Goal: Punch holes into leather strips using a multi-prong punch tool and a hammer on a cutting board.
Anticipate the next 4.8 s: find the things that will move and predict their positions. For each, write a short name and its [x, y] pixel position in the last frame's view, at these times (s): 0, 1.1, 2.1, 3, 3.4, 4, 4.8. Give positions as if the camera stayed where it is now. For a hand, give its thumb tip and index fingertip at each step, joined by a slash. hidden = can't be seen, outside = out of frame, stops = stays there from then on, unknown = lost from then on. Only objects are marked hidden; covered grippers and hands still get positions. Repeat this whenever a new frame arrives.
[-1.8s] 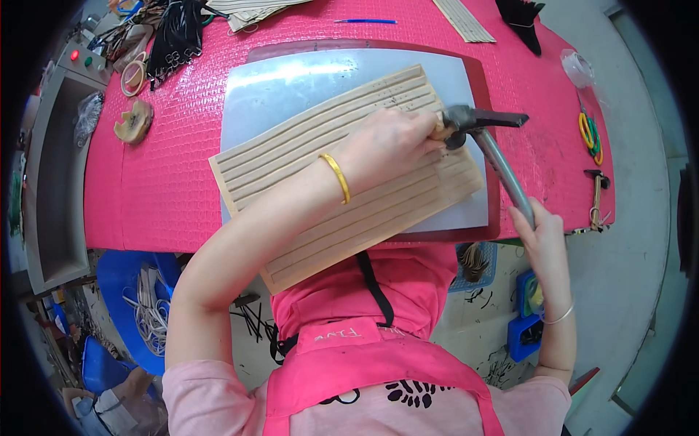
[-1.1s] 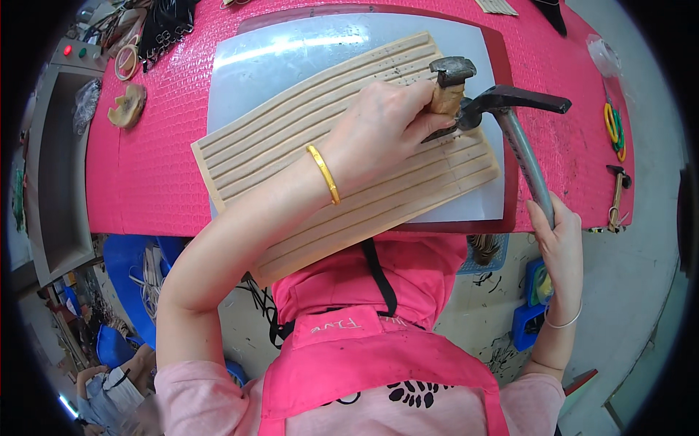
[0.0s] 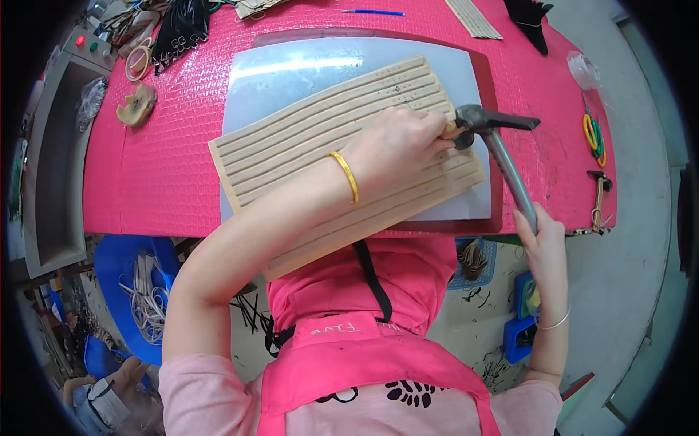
hammer with grey metal handle: [503, 163] [521, 178] [517, 169] [547, 126] [561, 103] [497, 114] hidden
multi-prong punch with taped handle: [454, 128] [365, 90] [421, 46] [435, 60] [438, 63] [425, 53] [438, 66]
left hand: [445, 145]/[431, 136] [371, 94]/[358, 94] [424, 59]/[415, 56] [430, 77]/[414, 68] [433, 79]/[419, 69] [428, 69]/[411, 66] [430, 85]/[419, 75]
right hand: [523, 212]/[530, 219] [528, 230]/[531, 239] [521, 220]/[534, 228] [647, 166]/[639, 179] [568, 159]/[572, 171] [510, 161]/[519, 172] [658, 122]/[643, 138]

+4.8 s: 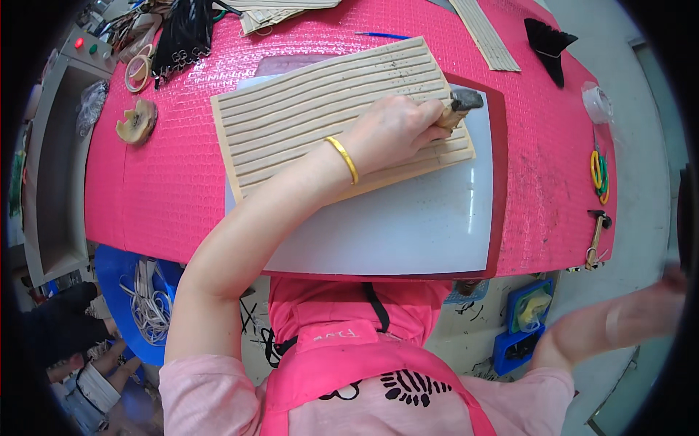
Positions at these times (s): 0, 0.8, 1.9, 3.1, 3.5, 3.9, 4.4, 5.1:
hammer with grey metal handle: hidden [509, 162] [575, 183] [528, 166] [518, 173] [506, 182] [549, 202] [543, 201]
multi-prong punch with taped handle: [453, 114] [445, 116] [456, 135] [451, 135] [459, 140] [457, 147] [173, 173] [180, 228]
beige sheet of leather strips: [344, 122] [344, 122] [344, 122] [344, 122] [344, 122] [344, 122] [344, 122] [388, 45]
left hand: [443, 134]/[432, 123] [441, 136]/[428, 126] [445, 150]/[435, 138] [443, 156]/[430, 142] [447, 163]/[435, 149] [444, 164]/[433, 151] [164, 180]/[177, 167] [175, 226]/[183, 224]
right hand: [665, 224]/[646, 227] [516, 214]/[521, 223] [582, 249]/[585, 249] [535, 223]/[536, 231] unknown

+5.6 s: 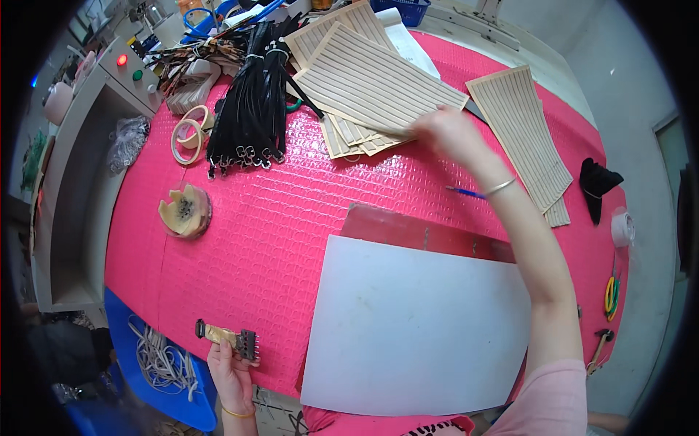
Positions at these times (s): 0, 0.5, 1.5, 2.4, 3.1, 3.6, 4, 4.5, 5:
hammer with grey metal handle: [559, 340] [559, 340] [557, 334] hidden [542, 321] [543, 319] [634, 298] [591, 330] [541, 323]
multi-prong punch with taped handle: [227, 339] [209, 364] [512, 263] [520, 278] [510, 275] [516, 284] [520, 289] [518, 291] [506, 283]
beige sheet of leather strips: [374, 85] [420, 341] [414, 350] stops
left hand: [220, 339]/[231, 335] [205, 370]/[206, 349] [510, 280]/[503, 269] [508, 291]/[504, 278] [508, 290]/[505, 279] [509, 299]/[501, 286] [504, 304]/[500, 292] stops
right hand: [434, 137]/[416, 116] [499, 398]/[483, 392] [553, 374]/[563, 362] unknown

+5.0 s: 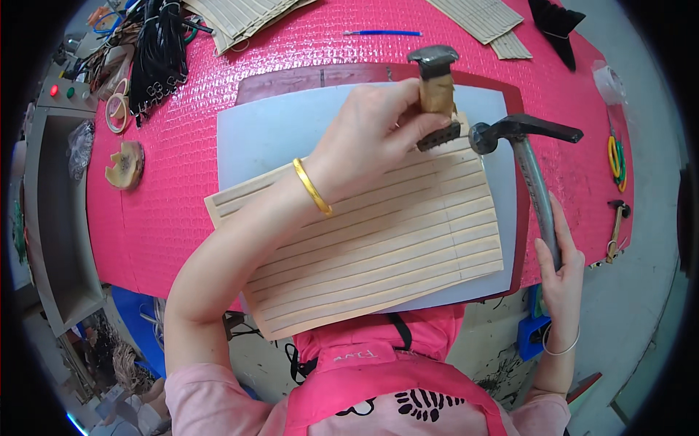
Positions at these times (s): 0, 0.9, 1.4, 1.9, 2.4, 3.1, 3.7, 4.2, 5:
multi-prong punch with taped handle: [437, 97] [453, 120] [419, 67] [445, 128] [456, 137] [448, 140] [450, 142] [462, 148] [447, 148]
left hand: [442, 126]/[434, 116] [444, 142]/[425, 131] [445, 124]/[432, 107] [441, 153]/[423, 139] [445, 158]/[429, 143] [446, 166]/[432, 152] [447, 167]/[428, 155] [453, 172]/[436, 158] [450, 172]/[432, 161]

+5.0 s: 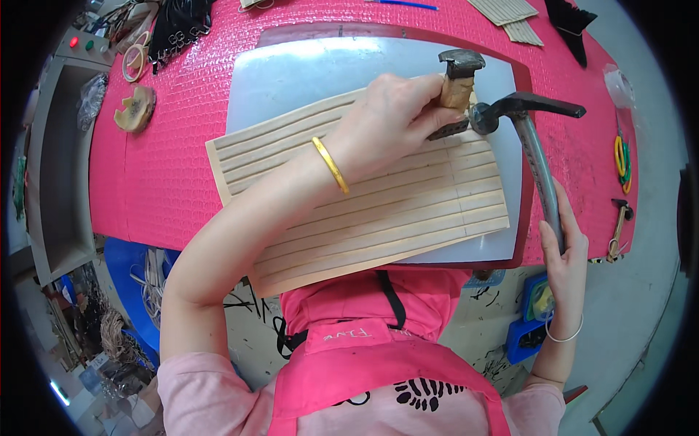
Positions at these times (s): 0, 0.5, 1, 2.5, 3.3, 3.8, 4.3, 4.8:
hammer with grey metal handle: [533, 148] [538, 150] [610, 154] hidden [533, 182] [533, 179] [532, 184] [531, 189]
multi-prong punch with taped handle: [455, 94] [465, 110] [475, 122] [476, 123] [460, 120] [470, 136] [481, 145] [466, 131]
left hand: [458, 116]/[441, 106] [458, 132]/[440, 116] [461, 144]/[448, 127] [465, 146]/[449, 129] [461, 144]/[453, 130] [465, 160]/[446, 145] [471, 169]/[457, 151] [464, 155]/[453, 141]
right hand: [545, 225]/[556, 182] [549, 224]/[562, 180] [606, 284]/[619, 242] unknown

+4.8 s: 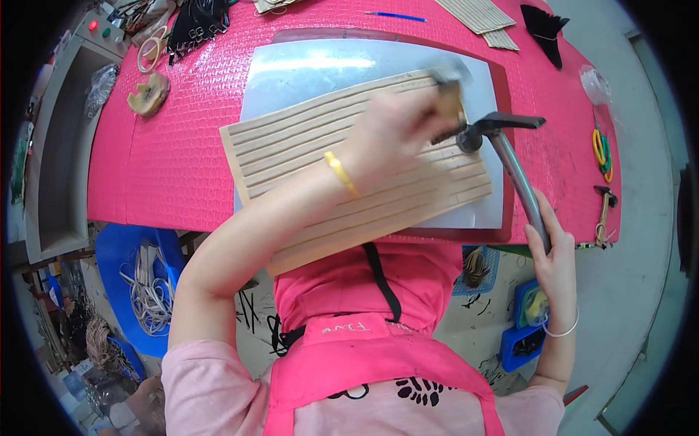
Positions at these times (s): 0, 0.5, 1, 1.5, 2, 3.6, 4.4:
hammer with grey metal handle: [511, 163] [532, 145] [541, 144] [521, 159] [508, 175] hidden hidden
multi-prong punch with taped handle: [448, 104] [396, 55] [362, 66] [381, 78] [393, 81] [449, 64] [464, 73]
left hand: [448, 123]/[438, 113] [406, 63]/[404, 63] [368, 64]/[371, 73] [392, 83]/[383, 89] [401, 86]/[392, 94] [450, 82]/[436, 73] [454, 90]/[443, 80]
right hand: [532, 231]/[537, 193] [547, 214]/[555, 177] [535, 215]/[527, 194] [522, 223]/[519, 201] [510, 239]/[509, 213] unknown

